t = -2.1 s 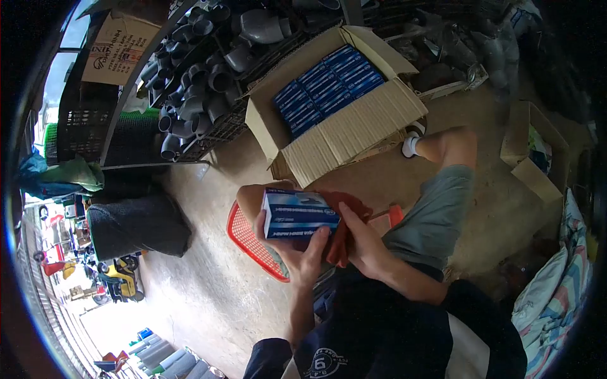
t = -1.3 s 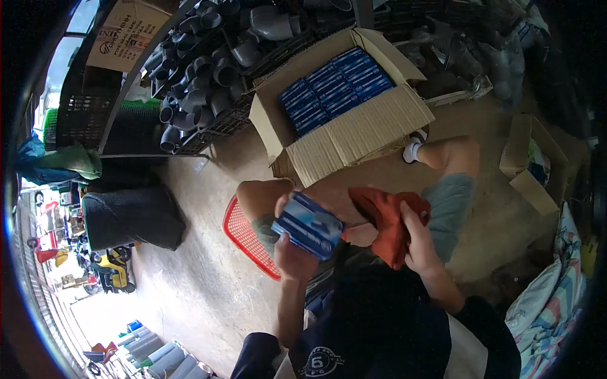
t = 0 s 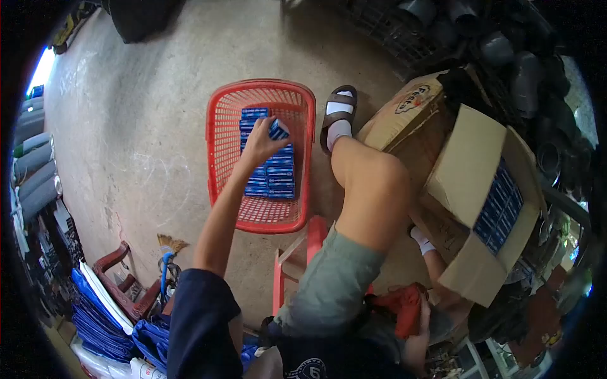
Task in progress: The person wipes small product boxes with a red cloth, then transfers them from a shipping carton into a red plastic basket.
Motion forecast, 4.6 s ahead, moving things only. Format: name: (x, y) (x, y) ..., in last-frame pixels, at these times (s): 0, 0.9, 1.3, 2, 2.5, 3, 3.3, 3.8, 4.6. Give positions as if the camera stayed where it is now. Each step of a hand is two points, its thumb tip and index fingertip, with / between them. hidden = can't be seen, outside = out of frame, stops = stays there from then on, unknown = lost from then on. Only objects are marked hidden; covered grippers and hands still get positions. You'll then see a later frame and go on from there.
red cloth: (402, 307) (398, 291) (396, 285) (413, 284) (415, 289) (405, 275) (407, 278) (405, 278) (426, 318)
small blue and white product box: (278, 130) (286, 144) (288, 137) hidden hidden hidden hidden hidden hidden
small blue and white product box: hidden hidden hidden hidden hidden (478, 201) (478, 201) (482, 216) (428, 342)
left hand: (288, 141)/(273, 117) (296, 135)/(290, 124) (280, 192)/(282, 188) (496, 205)/(508, 185) (474, 227)/(495, 197) (470, 215)/(488, 172) (465, 210)/(486, 173) (474, 225)/(472, 220) (429, 333)/(449, 322)
right hand: (421, 292)/(396, 289) (400, 291)/(383, 292) (403, 272)/(394, 274) (421, 275)/(409, 285) (423, 282)/(415, 285) (415, 269)/(408, 267) (418, 272)/(409, 269) (416, 272)/(410, 266) (440, 309)/(424, 308)

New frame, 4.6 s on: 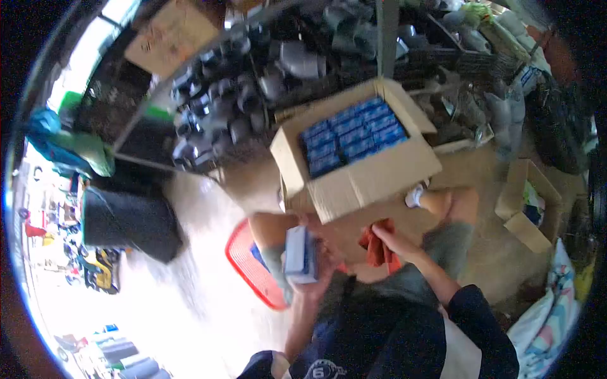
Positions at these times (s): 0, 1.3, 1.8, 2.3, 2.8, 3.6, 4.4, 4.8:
red cloth: (378, 244) (349, 293) (348, 304) (336, 281) (350, 269) (341, 257) (382, 252) (348, 277)
small blue and white product box: (301, 254) (325, 260) (303, 256) (318, 244) (313, 255) (314, 267) (353, 273) (341, 269)
left hand: (286, 249)/(308, 233) (309, 255)/(323, 240) (272, 245)/(302, 231) (286, 241)/(316, 217) (298, 276)/(308, 235) (296, 271)/(314, 245) (321, 248)/(344, 237) (339, 262)/(318, 241)
right hand: (374, 229)/(366, 241) (338, 311)/(332, 277) (349, 314)/(335, 287) (324, 309)/(310, 282) (338, 261)/(342, 231) (323, 261)/(321, 224) (366, 266)/(373, 227) (333, 290)/(327, 249)

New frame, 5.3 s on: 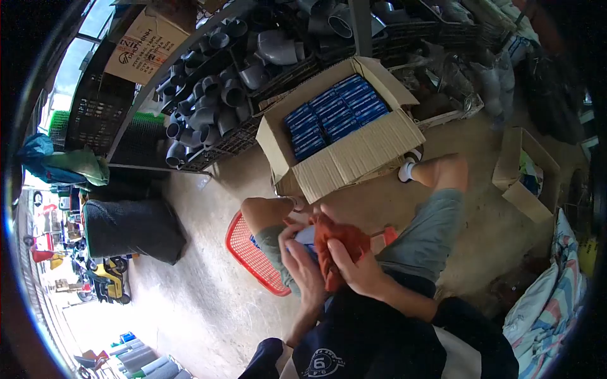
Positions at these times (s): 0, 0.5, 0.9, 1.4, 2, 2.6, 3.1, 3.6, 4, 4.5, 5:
red cloth: (339, 246) (379, 237) (355, 250) (353, 217) (351, 233) (365, 246) (309, 251) (270, 274) (340, 234) (368, 231) (368, 232)
small blue and white product box: (307, 241) (332, 224) (322, 221) (337, 264) (312, 232) (284, 208) (297, 269) (263, 248) (253, 241) (262, 220) (270, 224)
left hand: (291, 238)/(301, 229) (326, 226)/(312, 210) (298, 216)/(313, 199) (328, 263)/(322, 233) (268, 253)/(284, 214) (298, 198)/(242, 197) (312, 261)/(282, 229) (279, 265)/(244, 245) (244, 237)/(250, 235) (267, 220)/(260, 215) (273, 223)/(269, 217)
right hand: (330, 245)/(328, 213) (355, 242)/(352, 206) (343, 266)/(337, 231) (336, 219)/(330, 188) (352, 219)/(329, 210) (373, 238)/(358, 233) (292, 253)/(287, 235) (263, 274)/(260, 264) (334, 226)/(340, 221) (363, 229)/(366, 231) (362, 227)/(367, 231)

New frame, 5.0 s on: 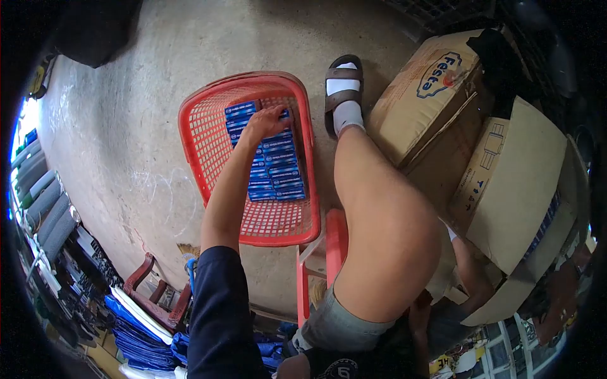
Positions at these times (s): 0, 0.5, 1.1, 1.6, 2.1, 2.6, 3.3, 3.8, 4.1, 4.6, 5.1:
red cloth: (415, 302) (414, 301) (412, 300) (402, 321) (416, 276) (425, 288) (428, 277) (424, 280) (418, 284) (397, 276) (402, 278)
left hand: (286, 120)/(286, 105) (281, 125)/(287, 107) (298, 222)/(303, 213) (309, 251)/(311, 237) (250, 245)/(246, 238) (545, 238)/(554, 219) (539, 176)/(547, 134) (520, 142)/(524, 101) (525, 180)/(544, 143) (522, 222)/(551, 199) (511, 229)/(528, 221)
right hand: (415, 292)/(411, 292) (412, 294)/(412, 293) (407, 299)/(406, 294) (405, 323)/(403, 311) (415, 281)/(413, 269) (424, 294)/(424, 286) (427, 285)/(424, 276) (423, 286)/(419, 280) (419, 289)/(416, 283) (397, 282)/(397, 272) (403, 284)/(403, 271)

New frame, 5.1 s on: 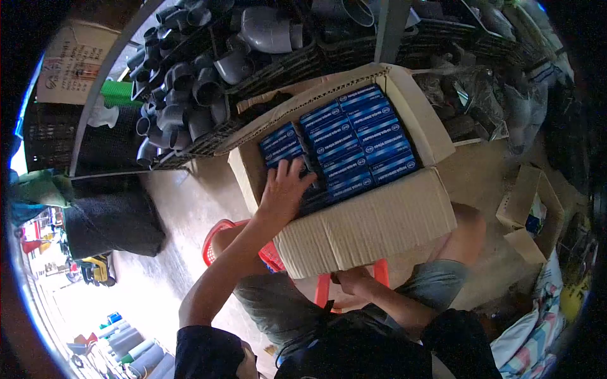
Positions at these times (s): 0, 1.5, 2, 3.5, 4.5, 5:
red cloth: (337, 278) (274, 376) (291, 378) outside (326, 355) (336, 364)
small blue and white product box: (299, 192) (254, 339) (268, 352) (271, 346) (293, 355) (281, 345)
left hand: (295, 194)/(310, 171) (247, 340)/(246, 316) (268, 354)/(252, 330) (281, 364)/(263, 329) (278, 353)/(280, 329) (243, 334)/(269, 324)
right hand: (340, 281)/(335, 273) outside/(260, 368) (274, 373)/(264, 345) outside/(300, 358) (303, 358)/(302, 325) (320, 366)/(314, 352)

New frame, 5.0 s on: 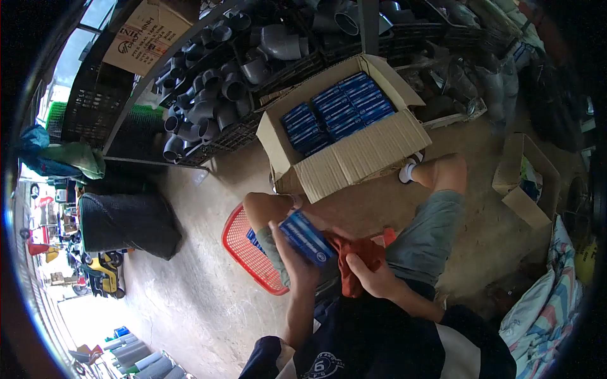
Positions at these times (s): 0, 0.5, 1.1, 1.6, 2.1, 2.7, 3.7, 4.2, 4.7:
red cloth: (358, 262) (338, 249) (349, 243) (339, 250) (369, 231) (374, 219) (398, 232) (396, 227) (370, 228)
small blue and white product box: (306, 238) (317, 261) (334, 261) (333, 267) (293, 233) (271, 152) (249, 228) (260, 218) hidden
left hand: (274, 223)/(296, 216) (302, 249)/(315, 226) (355, 267)/(301, 216) (342, 266)/(307, 224) (313, 242)/(289, 204) (248, 143)/(266, 133) (253, 233)/(246, 225) (263, 220)/(257, 213) (243, 205)/(244, 200)
right hand: (343, 263)/(336, 252) (320, 253)/(319, 217) (345, 251)/(336, 218) (327, 259)/(324, 236) (358, 221)/(358, 225) (369, 212)/(373, 216) (387, 223)/(399, 222) (386, 221)/(394, 222) (359, 218)/(366, 216)

